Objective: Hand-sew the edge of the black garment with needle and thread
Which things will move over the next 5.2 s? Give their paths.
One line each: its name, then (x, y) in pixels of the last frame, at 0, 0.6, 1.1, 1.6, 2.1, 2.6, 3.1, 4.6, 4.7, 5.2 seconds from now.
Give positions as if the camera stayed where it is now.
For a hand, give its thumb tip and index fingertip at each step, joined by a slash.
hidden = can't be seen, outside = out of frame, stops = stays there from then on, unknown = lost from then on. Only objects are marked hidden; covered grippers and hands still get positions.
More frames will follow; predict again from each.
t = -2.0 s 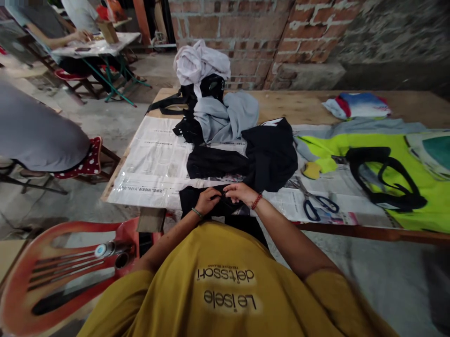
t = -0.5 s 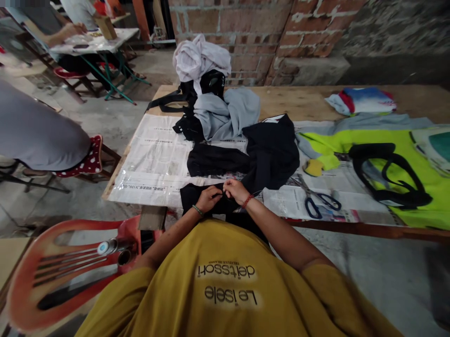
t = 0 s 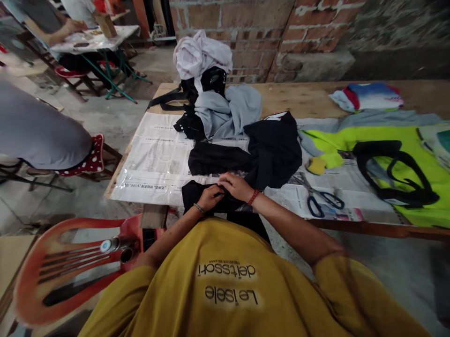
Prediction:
needle with white thread: (220, 183) (261, 146) (280, 138) (287, 138) (256, 178) (256, 178) (256, 178) (229, 188) (227, 189) (226, 190)
left hand: (222, 195)/(225, 195) (222, 194)/(224, 194) (223, 194)/(225, 194) (223, 195)/(225, 194) (223, 194)/(225, 194) (225, 192)/(227, 192) (215, 191)/(217, 190) (222, 198)/(225, 199) stops
right hand: (222, 182)/(220, 182) (267, 136)/(260, 138) (305, 108)/(302, 105) (312, 98)/(309, 100) (231, 201)/(231, 194) (250, 190)/(245, 190) (252, 190)/(250, 192) (234, 191)/(226, 193) (233, 191)/(224, 192) (227, 190)/(222, 187)

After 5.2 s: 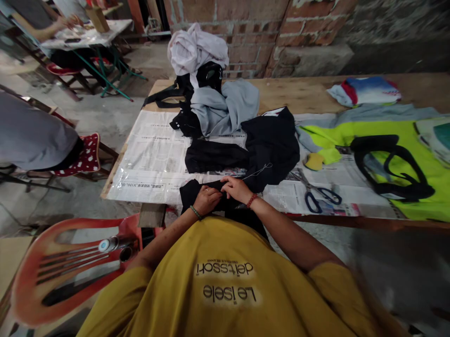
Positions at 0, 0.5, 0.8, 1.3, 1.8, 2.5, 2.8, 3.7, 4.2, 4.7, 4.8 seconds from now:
needle with white thread: (223, 187) (223, 185) (223, 185) (236, 176) (224, 190) (220, 190) (221, 188) (220, 185) (225, 171) (264, 148) (271, 144)
right hand: (224, 188)/(219, 185) (222, 184)/(223, 189) (222, 185)/(223, 190) (236, 177)/(232, 176) (224, 192)/(222, 193) (222, 192)/(218, 193) (222, 190)/(219, 192) (220, 187)/(218, 188) (227, 166)/(227, 166) (270, 140)/(262, 139) (280, 133)/(273, 131)

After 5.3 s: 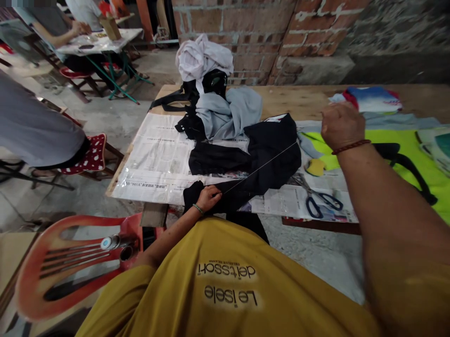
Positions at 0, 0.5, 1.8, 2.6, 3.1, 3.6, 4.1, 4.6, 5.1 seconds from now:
needle with white thread: (292, 145) (271, 164) (262, 178) (262, 178) (248, 189) (230, 198) stops
left hand: (220, 193)/(221, 195) (221, 193)/(221, 195) (197, 196)/(197, 195) (228, 198)/(231, 192) (225, 193)/(226, 193) stops
right hand: (326, 115)/(321, 113) (275, 147)/(268, 141) (240, 195)/(238, 194) (241, 195)/(239, 193) (249, 188)/(242, 186) (233, 199)/(227, 198) (232, 199)/(229, 201) (230, 200)/(227, 201) (228, 199)/(226, 201)

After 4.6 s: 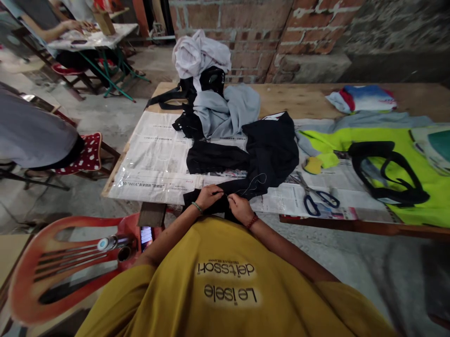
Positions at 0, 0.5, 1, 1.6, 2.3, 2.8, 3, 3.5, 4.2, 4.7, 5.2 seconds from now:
needle with white thread: (228, 197) (226, 196) (225, 194) (225, 196) (235, 179) (223, 186) (224, 184) (228, 182) (228, 164) (270, 144) (286, 144)
right hand: (229, 199)/(226, 200) (227, 198)/(224, 200) (225, 195)/(223, 198) (226, 197)/(225, 204) (235, 181)/(232, 181) (223, 188)/(223, 188) (224, 185)/(224, 186) (224, 181)/(228, 181) (230, 164)/(224, 164) (277, 131)/(271, 128) (311, 116)/(309, 112)

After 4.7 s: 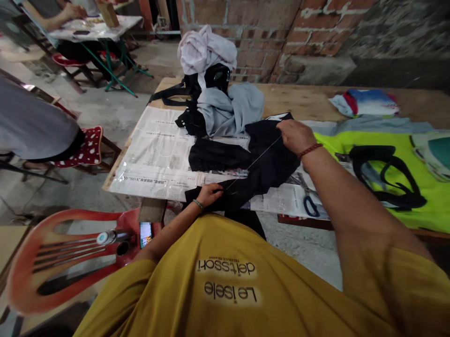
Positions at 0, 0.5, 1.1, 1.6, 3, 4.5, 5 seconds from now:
needle with white thread: (273, 144) (289, 145) (295, 147) (261, 177) (261, 177) (233, 196) (228, 193)
left hand: (221, 192)/(224, 191) (221, 192)/(224, 190) (221, 192)/(224, 190) (222, 192)/(225, 191) (218, 199)/(221, 199) (222, 201)/(223, 203) (222, 201)/(223, 202)
right hand: (282, 131)/(276, 127) (317, 117)/(315, 113) (313, 117)/(311, 108) (233, 194)/(234, 194) (244, 196)/(243, 196) (233, 198)/(229, 199) (231, 194)/(223, 193)

